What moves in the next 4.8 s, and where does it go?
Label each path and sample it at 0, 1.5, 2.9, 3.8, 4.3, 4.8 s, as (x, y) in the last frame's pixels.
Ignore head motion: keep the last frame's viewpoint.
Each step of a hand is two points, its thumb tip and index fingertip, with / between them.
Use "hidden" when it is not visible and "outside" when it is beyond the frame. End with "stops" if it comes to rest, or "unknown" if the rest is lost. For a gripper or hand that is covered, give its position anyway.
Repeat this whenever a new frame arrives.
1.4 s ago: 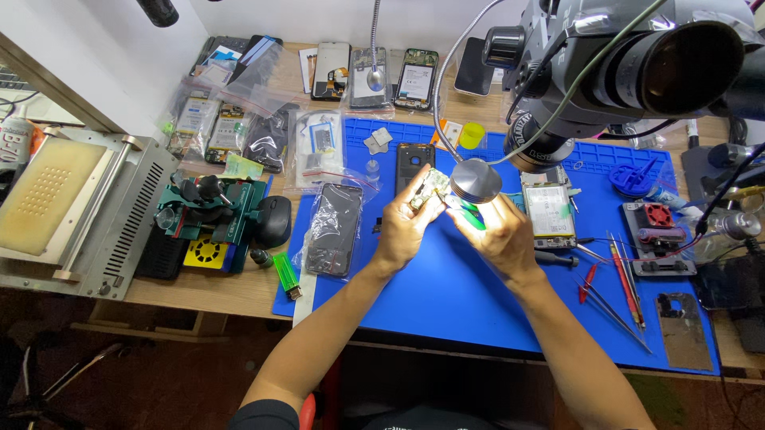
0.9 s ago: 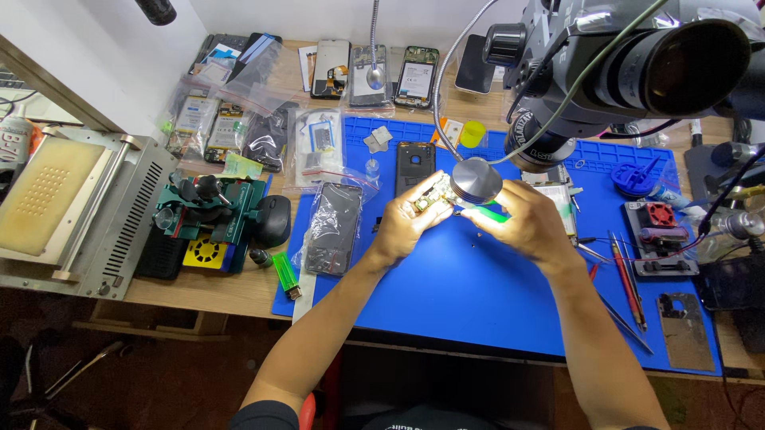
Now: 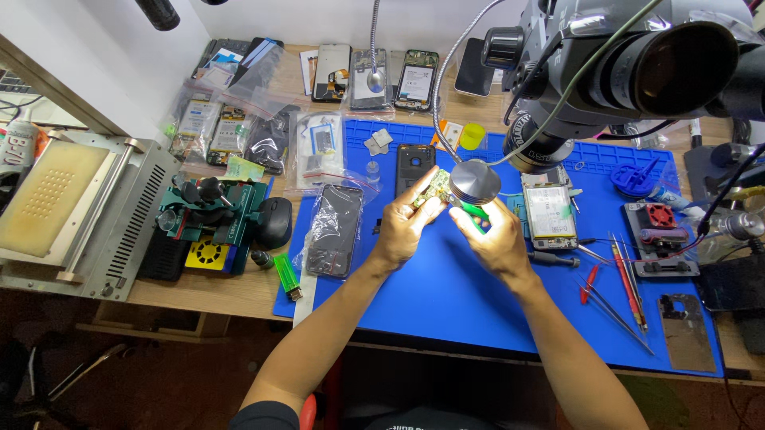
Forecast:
left hand: (438, 198)/(436, 167) (438, 199)/(440, 179) (448, 215)/(446, 178) (437, 203)/(441, 171) stops
right hand: (452, 213)/(467, 210) (453, 214)/(468, 211) (467, 218)/(487, 213) (458, 214)/(468, 209) (443, 219)/(456, 215) (442, 218)/(469, 211)

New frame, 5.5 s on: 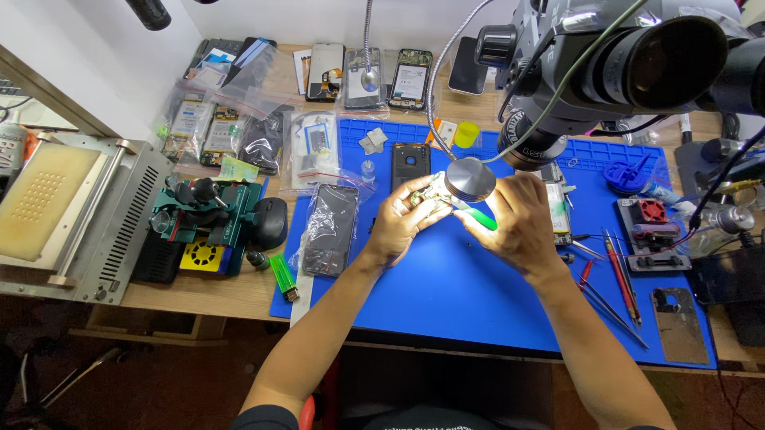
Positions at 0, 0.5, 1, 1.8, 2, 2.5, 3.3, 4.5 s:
green-handled cutting pliers: (477, 214) (470, 213) (469, 211) (465, 217) (462, 217) stops
left hand: (435, 201)/(433, 176) (442, 209)/(434, 176) (443, 219)/(445, 190) (426, 191)/(432, 174) (426, 189)/(431, 171) (431, 194)/(431, 167) (430, 198)/(428, 170) (433, 200)/(438, 177)
right hand: (463, 208)/(490, 196) (455, 212)/(483, 205) (465, 219)/(490, 208) (449, 211)/(477, 205) (448, 210)/(475, 201) (439, 209)/(469, 198) (442, 207)/(466, 195) (438, 208)/(466, 212)

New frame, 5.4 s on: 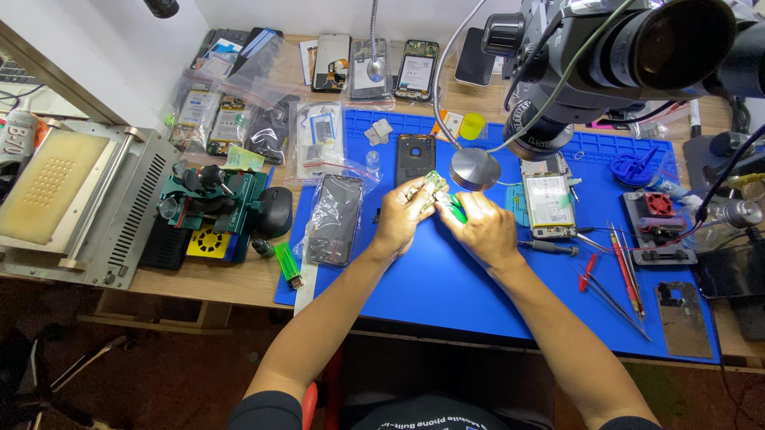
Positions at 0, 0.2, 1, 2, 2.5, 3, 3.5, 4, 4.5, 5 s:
small green circuit board: (427, 189) (428, 191) (443, 192) (429, 184) (430, 188) (434, 187) (439, 200) (433, 192) (461, 199) (458, 175)
green-handled cutting pliers: (455, 208) (456, 209) (460, 206) (464, 208) (461, 208) (460, 207) (470, 218) (479, 215) (519, 219) (510, 205)
left hand: (433, 186)/(432, 176) (434, 186)/(431, 176) (440, 192)/(449, 180) (422, 179)/(429, 165) (424, 180)/(431, 167) (427, 183)/(433, 164) (446, 202)/(450, 196) (435, 190)/(437, 184) (462, 216)/(462, 212) (466, 184)/(462, 187)
right hand: (441, 208)/(459, 203) (442, 209)/(457, 202) (450, 207)/(458, 194) (454, 209)/(477, 197) (454, 209)/(471, 196) (452, 210)/(465, 197) (460, 218)/(474, 211) (468, 219)/(483, 202) (512, 220)/(525, 205) (510, 206)/(514, 194)

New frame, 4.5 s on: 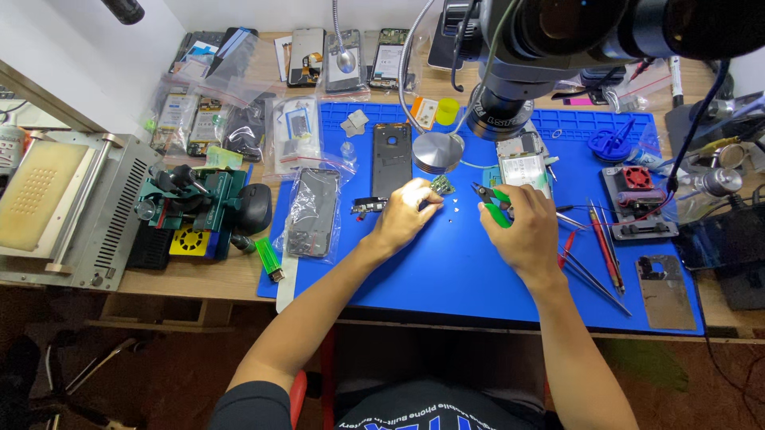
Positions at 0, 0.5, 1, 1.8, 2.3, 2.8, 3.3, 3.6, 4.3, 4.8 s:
small green circuit board: (439, 189) (433, 165) (362, 197) (424, 185) (426, 178) (419, 173) (417, 174) (417, 175) (417, 175) (410, 180)
green-handled cutting pliers: (493, 205) (484, 192) (424, 179) (479, 212) (474, 201) (466, 196) (463, 198) (462, 198) (459, 197) (448, 197)
left hand: (440, 205)/(440, 202) (441, 173)/(438, 177) (370, 204)/(350, 180) (432, 187)/(425, 165) (442, 182)/(437, 163) (441, 177)/(438, 167) (438, 180)/(437, 168) (440, 181)/(438, 172) (436, 180)/(437, 173) (430, 180)/(432, 174)
right hand: (486, 207)/(497, 190) (485, 192)/(487, 181) (422, 188)/(432, 167) (473, 215)/(480, 189) (462, 201)/(470, 175) (451, 195)/(464, 184) (447, 195)/(464, 187) (447, 194)/(464, 188) (446, 192)/(462, 190) (437, 201)/(448, 187)

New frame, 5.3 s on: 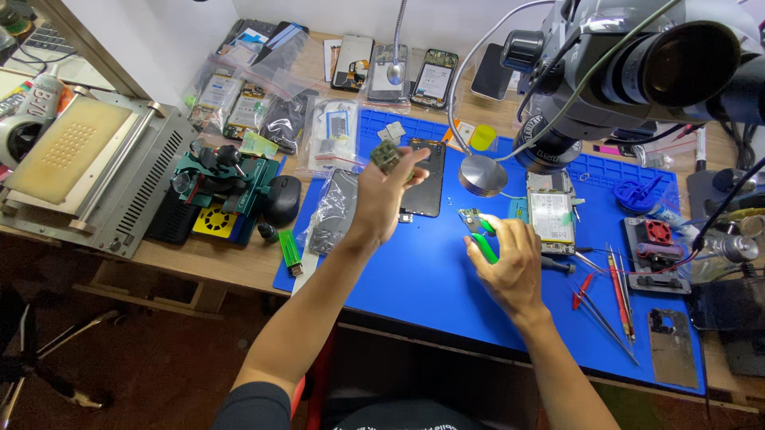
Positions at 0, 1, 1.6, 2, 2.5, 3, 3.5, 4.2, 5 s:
small green circuit board: (387, 156) (413, 193) (338, 121) (342, 141) (421, 114) (397, 186) (421, 204) (424, 206) (408, 185)
green-handled cutting pliers: (480, 235) (462, 220) (456, 224) (461, 224) (461, 226) (468, 224) (461, 224) (458, 225) (447, 197)
round silver gooseneck lamp: (482, 174) (482, 174) (394, 130) (396, 130) (475, 114) (463, 116) stops
left hand: (422, 158)/(415, 153) (425, 203)/(424, 187) (357, 116)/(346, 107) (376, 138)/(366, 132) (480, 138)/(439, 121) (417, 200)/(413, 183) (439, 215)/(441, 197) (438, 212)/(443, 195) (424, 188)/(429, 176)
right hand: (468, 239)/(482, 218) (450, 223)/(459, 196) (444, 223)/(451, 201) (450, 223)/(457, 202) (446, 228)/(456, 203) (455, 224)/(465, 202) (450, 226)/(458, 205) (446, 225)/(456, 206) (438, 201)/(443, 181)

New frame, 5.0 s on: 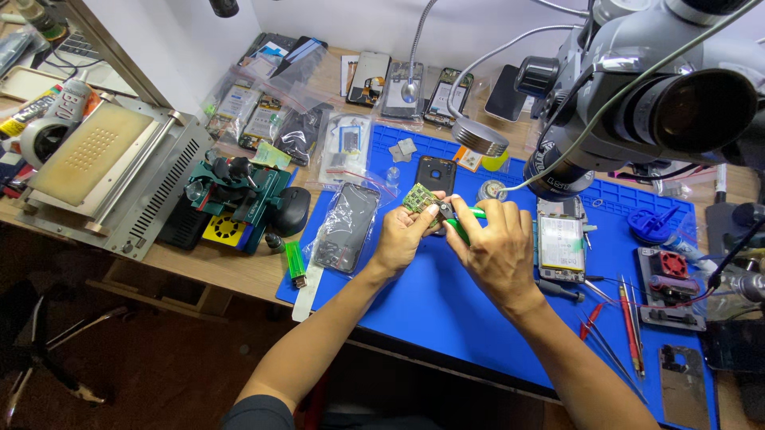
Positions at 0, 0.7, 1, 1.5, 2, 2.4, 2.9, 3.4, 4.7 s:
small green circuit board: (421, 201) (421, 199) (420, 200) (422, 201) (424, 202) (426, 206) (424, 204) (426, 205) (440, 207)
green-handled cutting pliers: (459, 217) (458, 215) (458, 215) (458, 216) (463, 218) (465, 223) (462, 222) (462, 223) (474, 230)
left hand: (437, 205)/(443, 192) (439, 205)/(445, 194) (439, 206)/(444, 196) (439, 206)/(443, 196) (442, 210)/(447, 200) (447, 213)/(450, 204) (444, 212)/(447, 202) (445, 213)/(448, 203) (446, 219)/(445, 229)
right hand: (449, 221)/(456, 201) (454, 220)/(456, 198) (454, 221)/(455, 199) (450, 221)/(456, 200) (458, 223)/(459, 203) (457, 226)/(463, 206) (456, 226)/(462, 205) (456, 225)/(460, 204) (471, 233)/(470, 215)

